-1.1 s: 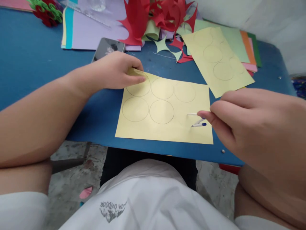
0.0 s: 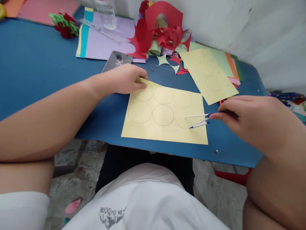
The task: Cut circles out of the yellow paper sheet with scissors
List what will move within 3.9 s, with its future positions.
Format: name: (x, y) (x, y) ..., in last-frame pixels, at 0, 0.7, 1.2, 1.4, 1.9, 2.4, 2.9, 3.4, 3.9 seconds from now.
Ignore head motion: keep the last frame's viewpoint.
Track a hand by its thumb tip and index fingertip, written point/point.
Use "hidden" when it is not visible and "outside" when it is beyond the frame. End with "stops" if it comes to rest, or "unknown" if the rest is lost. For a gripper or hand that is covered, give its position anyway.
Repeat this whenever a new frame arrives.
blue and white drawing compass: (201, 120) (183, 111) (187, 119) (186, 113) (196, 107) (192, 120) (185, 108) (189, 121) (195, 108)
left hand: (145, 85)/(145, 85) (145, 86)/(144, 86) (148, 95)/(149, 79) (153, 104)/(153, 88) (150, 101)/(147, 79) (149, 101)/(146, 79) (149, 95)/(144, 81) (146, 91)/(143, 82) (141, 86)/(143, 83)
right hand: (212, 109)/(226, 122) (193, 112)/(184, 124) (205, 118)/(197, 129) (199, 106)/(189, 115) (207, 103)/(204, 112) (199, 115)/(204, 133) (188, 96)/(200, 112) (195, 116)/(207, 128) (203, 101)/(198, 110)

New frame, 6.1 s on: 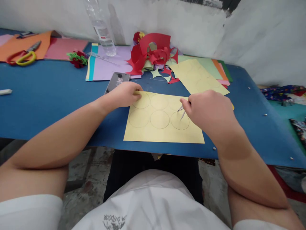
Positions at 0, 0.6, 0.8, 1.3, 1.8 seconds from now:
blue and white drawing compass: (182, 111) (184, 123) (191, 123) (180, 114) (183, 111)
right hand: (176, 100)/(186, 112) (195, 121)/(197, 131) (204, 116)/(201, 124) (193, 106)/(183, 118) (197, 108)/(189, 119)

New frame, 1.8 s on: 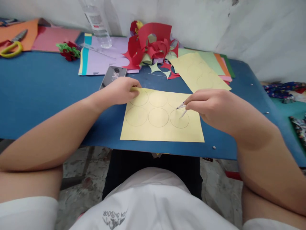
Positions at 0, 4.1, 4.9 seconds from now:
yellow paper sheet with six drawn circles: (162, 115) hidden (169, 126)
right hand: (198, 106)/(190, 117) (208, 90)/(221, 92) unknown

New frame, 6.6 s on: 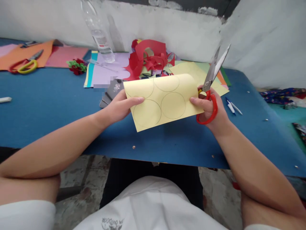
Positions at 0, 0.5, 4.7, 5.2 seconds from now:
scissors with red and yellow handles: (208, 87) (220, 83) (192, 114) (192, 113)
left hand: (147, 99)/(152, 93) (158, 128)/(159, 122) unknown
right hand: (186, 98)/(193, 92) (199, 89)/(203, 87) (189, 119)/(174, 117) (188, 119)/(174, 117)

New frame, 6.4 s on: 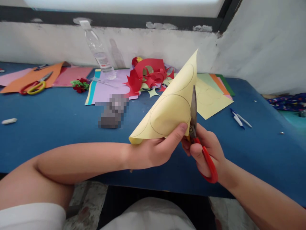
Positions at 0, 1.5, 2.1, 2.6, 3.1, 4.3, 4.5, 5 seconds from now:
yellow paper sheet with six drawn circles: (170, 107) (171, 104) (172, 104) (172, 104) (173, 104) (173, 102) (173, 102) (177, 102)
left hand: (197, 137)/(196, 150) (188, 122)/(194, 121) unknown
right hand: (190, 147)/(180, 138) (194, 148)/(180, 137) (194, 147)/(180, 137) (194, 147)/(181, 139) (193, 147)/(181, 139) (194, 147)/(185, 142) (193, 145)/(184, 140) (197, 146)/(185, 139)

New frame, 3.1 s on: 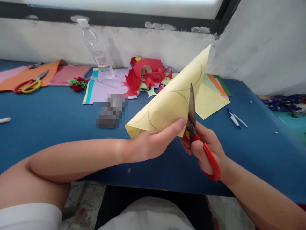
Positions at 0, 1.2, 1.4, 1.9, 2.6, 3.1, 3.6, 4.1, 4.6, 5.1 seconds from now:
yellow paper sheet with six drawn circles: (172, 102) (172, 101) (172, 100) (176, 100) (164, 105) (153, 106) stops
scissors with red and yellow handles: (195, 134) (194, 133) (194, 132) (198, 133) (187, 141) stops
left hand: (192, 124)/(193, 129) (193, 119)/(190, 115) (195, 119)/(192, 113) (181, 109)/(180, 92) (166, 122)/(166, 108) (166, 123)/(167, 113) (164, 122)/(164, 112) (166, 124)/(165, 112) (163, 121)/(165, 108) (161, 122)/(164, 108)
right hand: (191, 144)/(180, 137) (192, 144)/(183, 140) (191, 143)/(182, 139) (195, 143)/(183, 138) (185, 153)/(175, 145) (183, 151)/(175, 146) (182, 152)/(175, 147) (182, 152)/(176, 147) stops

